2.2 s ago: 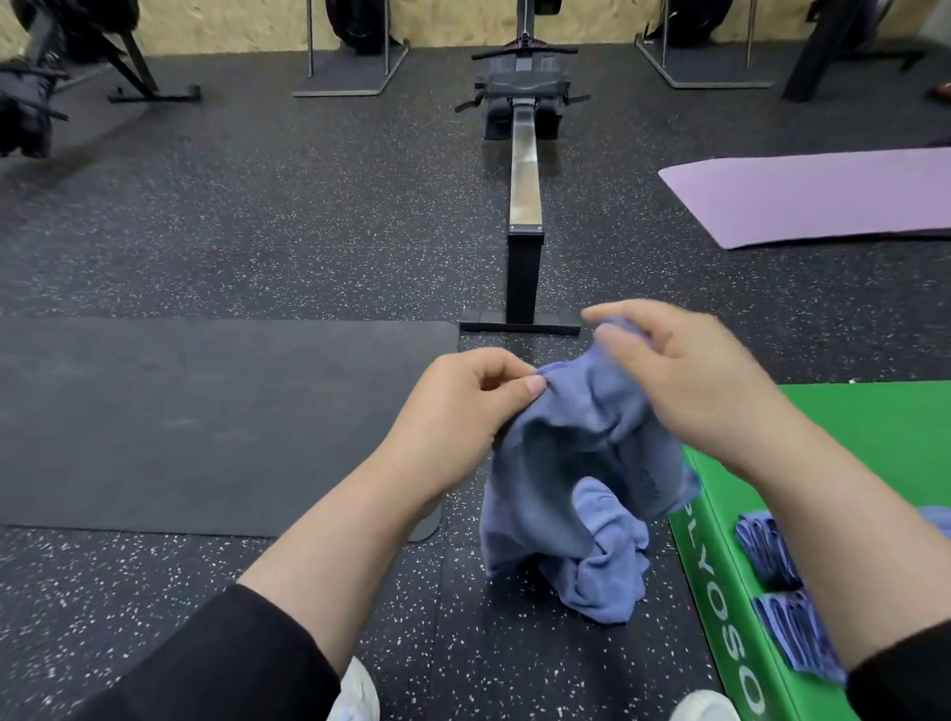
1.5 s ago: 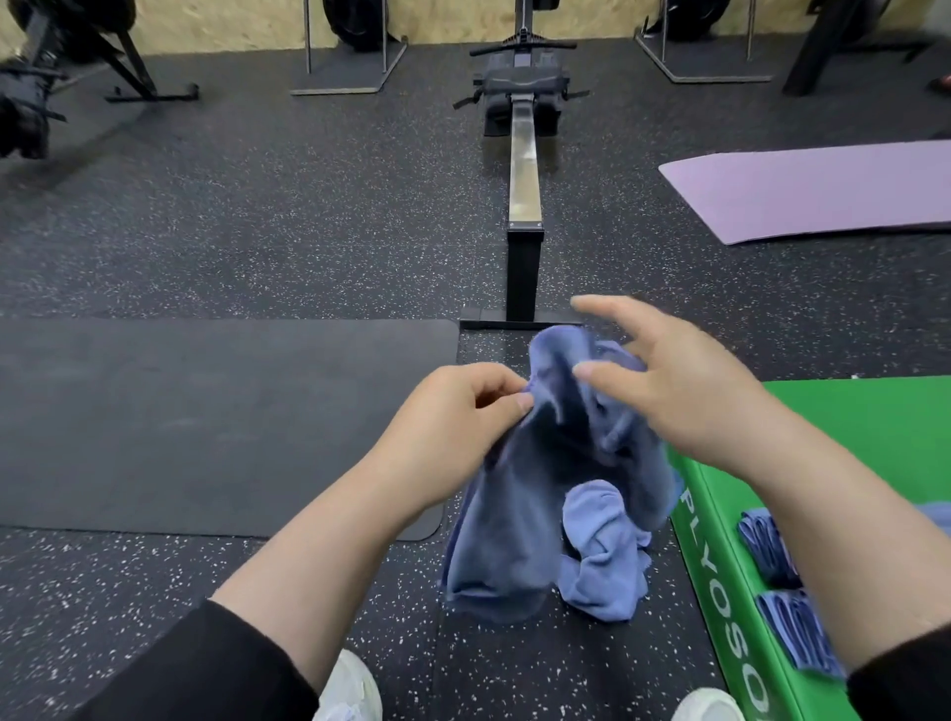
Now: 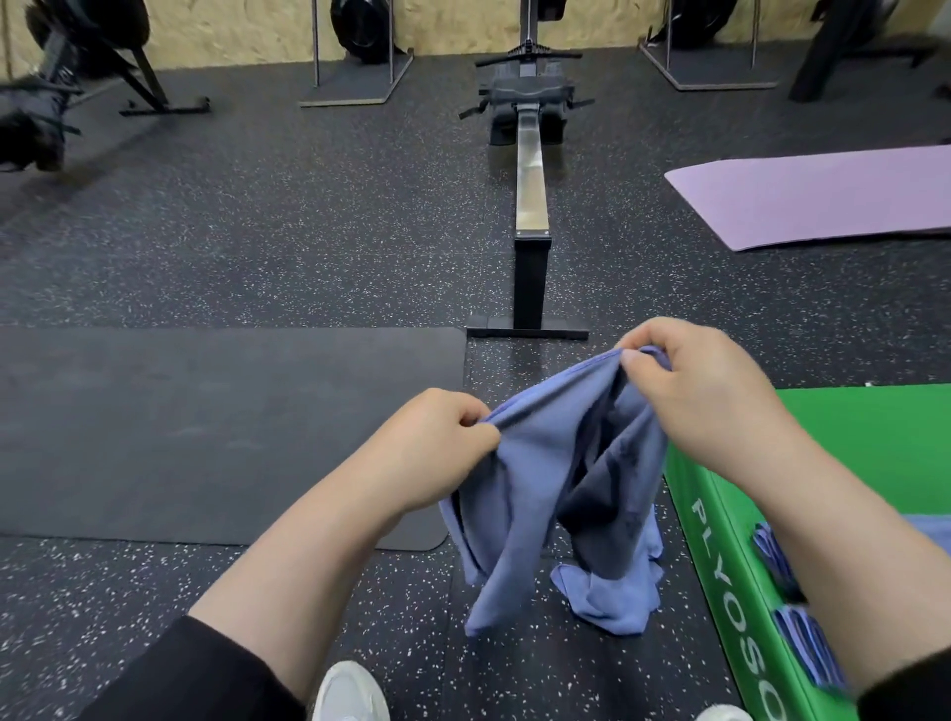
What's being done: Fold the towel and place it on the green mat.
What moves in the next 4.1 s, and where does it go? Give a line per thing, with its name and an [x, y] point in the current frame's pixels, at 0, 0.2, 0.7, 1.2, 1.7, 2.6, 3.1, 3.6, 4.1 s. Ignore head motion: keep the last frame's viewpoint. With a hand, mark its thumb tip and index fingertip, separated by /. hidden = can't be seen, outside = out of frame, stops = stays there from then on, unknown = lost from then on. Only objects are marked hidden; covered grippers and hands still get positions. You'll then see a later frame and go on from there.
blue microfiber towel: [557, 468] [552, 467] [548, 501] [551, 495] [542, 526] [542, 488] [542, 480] [509, 577] [570, 485]
left hand: [480, 432]/[472, 450] [505, 417]/[502, 441] [462, 415]/[481, 420] [527, 406]/[527, 432] [523, 416]/[531, 449] [476, 359]/[458, 412] [500, 360]/[516, 379] [557, 406]/[556, 417] [492, 403]/[514, 378]
right hand: [625, 355]/[616, 366] [587, 401]/[570, 382] [594, 382]/[591, 394] [534, 423]/[523, 409] [521, 431]/[523, 423] [596, 375]/[607, 398] [579, 357]/[629, 408] [548, 374]/[539, 417] [579, 398]/[552, 419]

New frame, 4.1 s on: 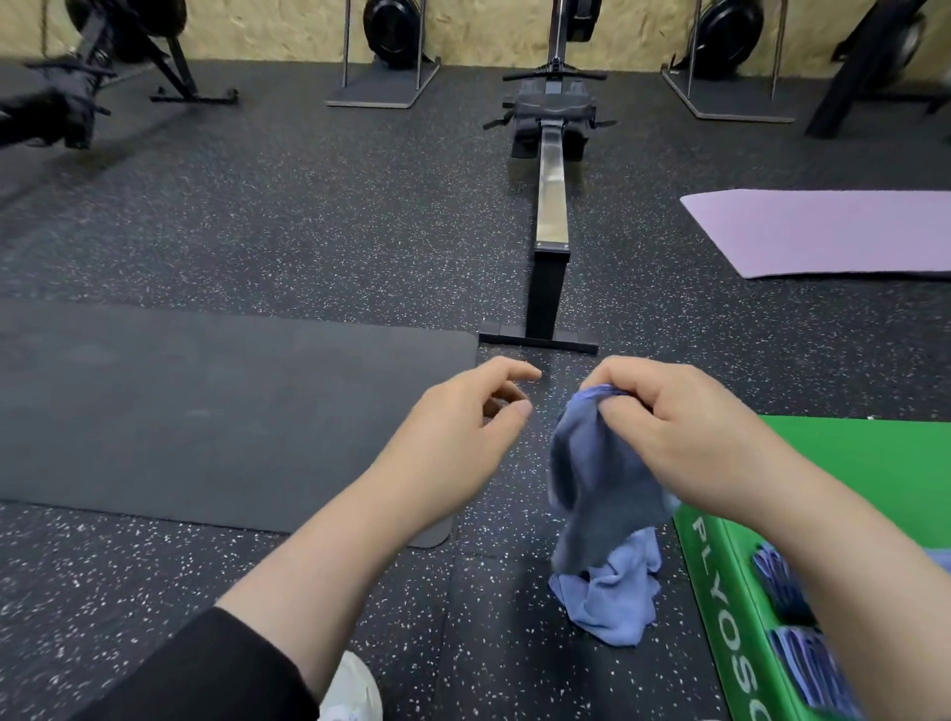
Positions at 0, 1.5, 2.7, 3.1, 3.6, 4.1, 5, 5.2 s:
blue microfiber towel: [597, 483] [559, 541] [554, 498] [540, 493] [538, 472] [550, 510] [608, 468] [569, 451]
left hand: [524, 401]/[547, 379] [458, 532]/[456, 547] [373, 436]/[344, 461] [362, 404]/[362, 406] [347, 361]/[357, 378] [511, 369]/[522, 384] [403, 458]/[393, 473] [384, 399]/[381, 424]
right hand: [609, 402]/[584, 420] [702, 404]/[666, 415] [759, 417]/[719, 417] [741, 429]/[724, 434] [766, 417]/[747, 420] [688, 486]/[690, 438] [715, 346]/[704, 358] [727, 363]/[726, 365]

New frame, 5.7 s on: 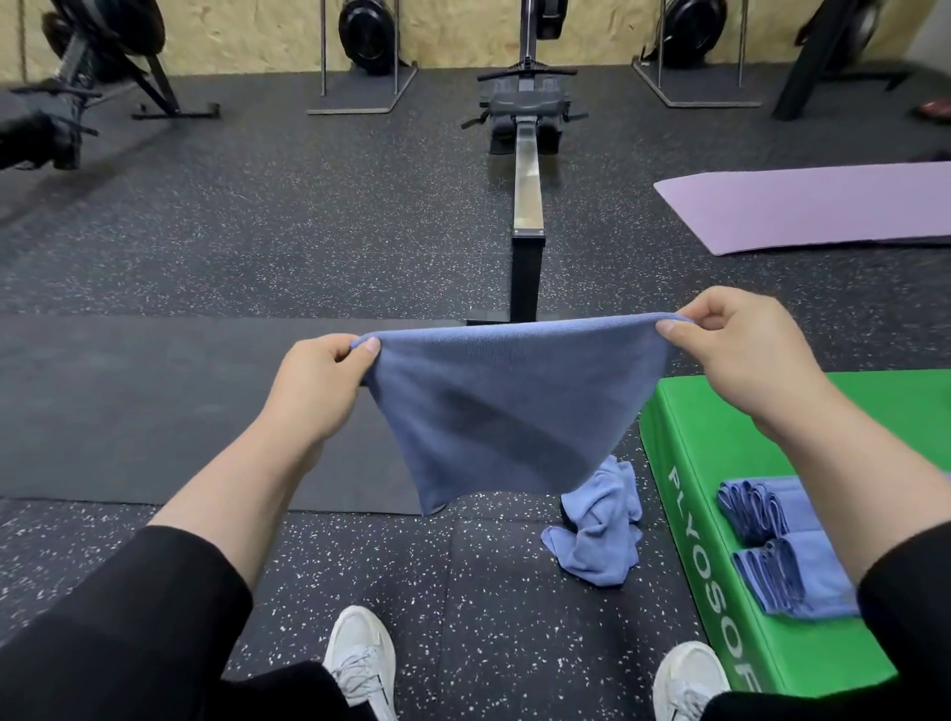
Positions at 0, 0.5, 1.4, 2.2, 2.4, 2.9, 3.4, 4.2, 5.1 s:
blue microfiber towel: [513, 404] [515, 445] [531, 420] [548, 446] [547, 429] [517, 419] [525, 409] [526, 406] [516, 419]
left hand: [370, 334]/[368, 368] [430, 355]/[410, 390] [539, 373]/[557, 366] [513, 391]/[518, 354] [503, 396]/[494, 395] [481, 349]/[444, 357] [479, 334]/[476, 342] [521, 345]/[510, 352] [523, 367]/[508, 367]
right hand: [657, 321]/[671, 334] [606, 366]/[600, 385] [535, 339]/[517, 364] [566, 345]/[543, 349] [570, 338]/[549, 342] [581, 335]/[573, 346] [569, 320]/[565, 334] [533, 346]/[522, 362] [513, 345]/[516, 324]

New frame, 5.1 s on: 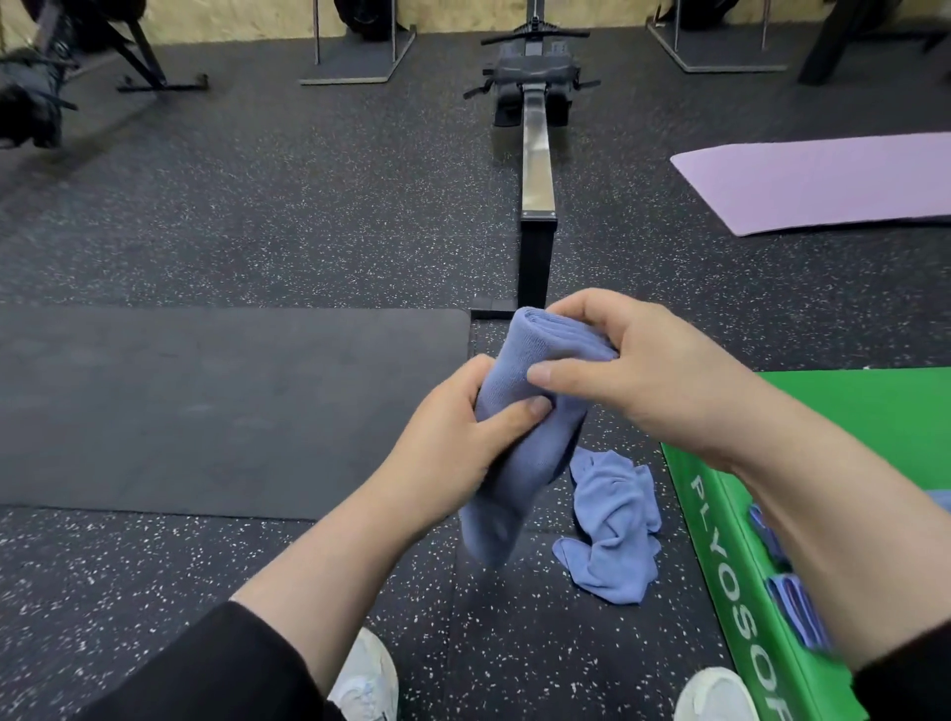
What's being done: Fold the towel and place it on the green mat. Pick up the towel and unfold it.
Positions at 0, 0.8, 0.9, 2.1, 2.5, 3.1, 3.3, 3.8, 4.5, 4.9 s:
blue microfiber towel: [528, 431] [528, 440] [531, 441] outside [937, 580] [898, 574] stops
left hand: [544, 401]/[525, 395] [489, 536]/[477, 493] [480, 537]/[461, 496] [880, 587]/[866, 585] [862, 585]/[853, 576] [877, 613]/[874, 576] [903, 591]/[874, 569] [597, 468]/[587, 466] [552, 499]/[542, 496] [557, 504]/[548, 501]
right hand: [533, 375]/[535, 347] [634, 304]/[620, 313] [653, 314]/[639, 323] outside outside outside outside [672, 463]/[669, 445] [597, 553]/[590, 538] [608, 555]/[595, 547]

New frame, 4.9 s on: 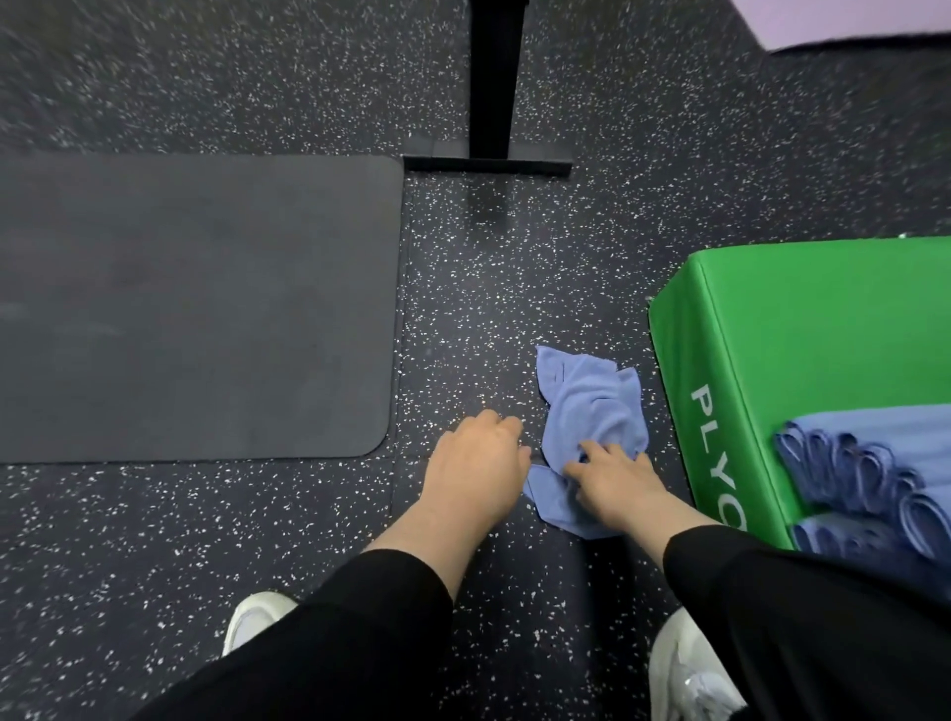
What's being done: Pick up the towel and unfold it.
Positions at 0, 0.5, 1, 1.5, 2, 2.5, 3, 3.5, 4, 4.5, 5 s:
blue microfiber towel: [587, 434] [585, 439] [590, 441] [556, 372] [547, 550] [449, 557] [507, 294] [605, 503] [587, 411] [572, 417] [526, 417]
left hand: [522, 443]/[510, 437] [525, 444]/[513, 437] [513, 453]/[501, 447] [521, 344]/[485, 280] unknown
right hand: [584, 489]/[568, 476] [614, 463]/[599, 444] [598, 475]/[591, 474] [588, 288]/[583, 307] [940, 162]/[880, 261] [539, 324]/[616, 329] [743, 131]/[798, 222] unknown

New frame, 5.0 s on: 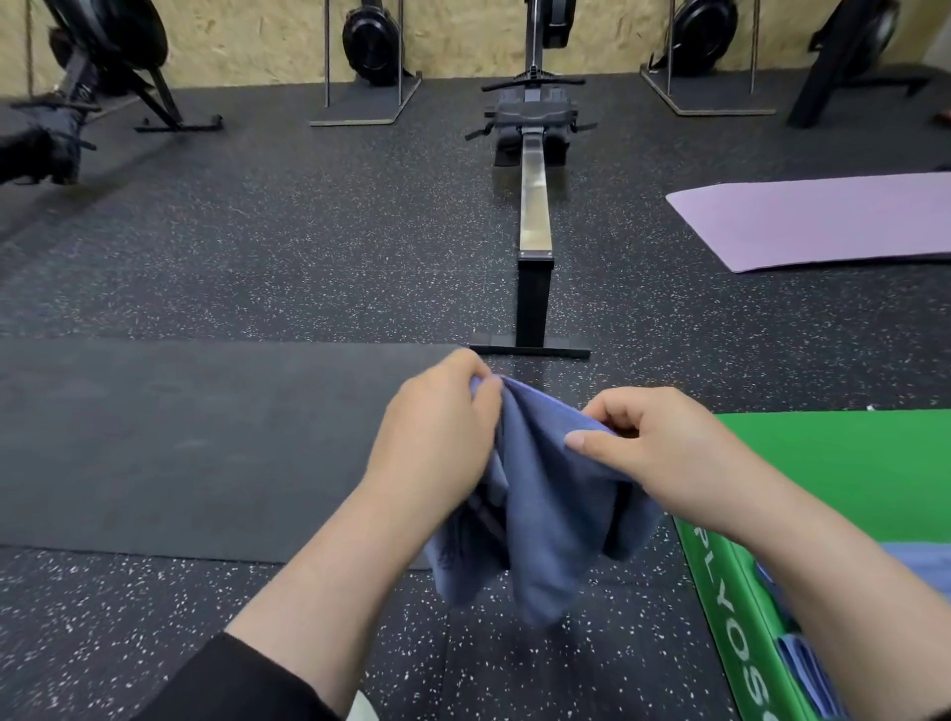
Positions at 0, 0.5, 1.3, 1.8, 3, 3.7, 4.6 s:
blue microfiber towel: [542, 491] [552, 501] [535, 500] [537, 482] [598, 530] [599, 500] [575, 536]
left hand: [493, 372]/[487, 391] [523, 398]/[515, 415] [503, 403]/[508, 379] [529, 404]/[528, 411] [562, 475]/[562, 480] [555, 509]/[548, 507] [383, 471]/[371, 507]
right hand: [569, 437]/[585, 452] [568, 425]/[573, 440] [591, 394]/[625, 438] [580, 424]/[557, 429] [630, 418]/[593, 433] [653, 398]/[616, 405] [769, 430]/[747, 437]

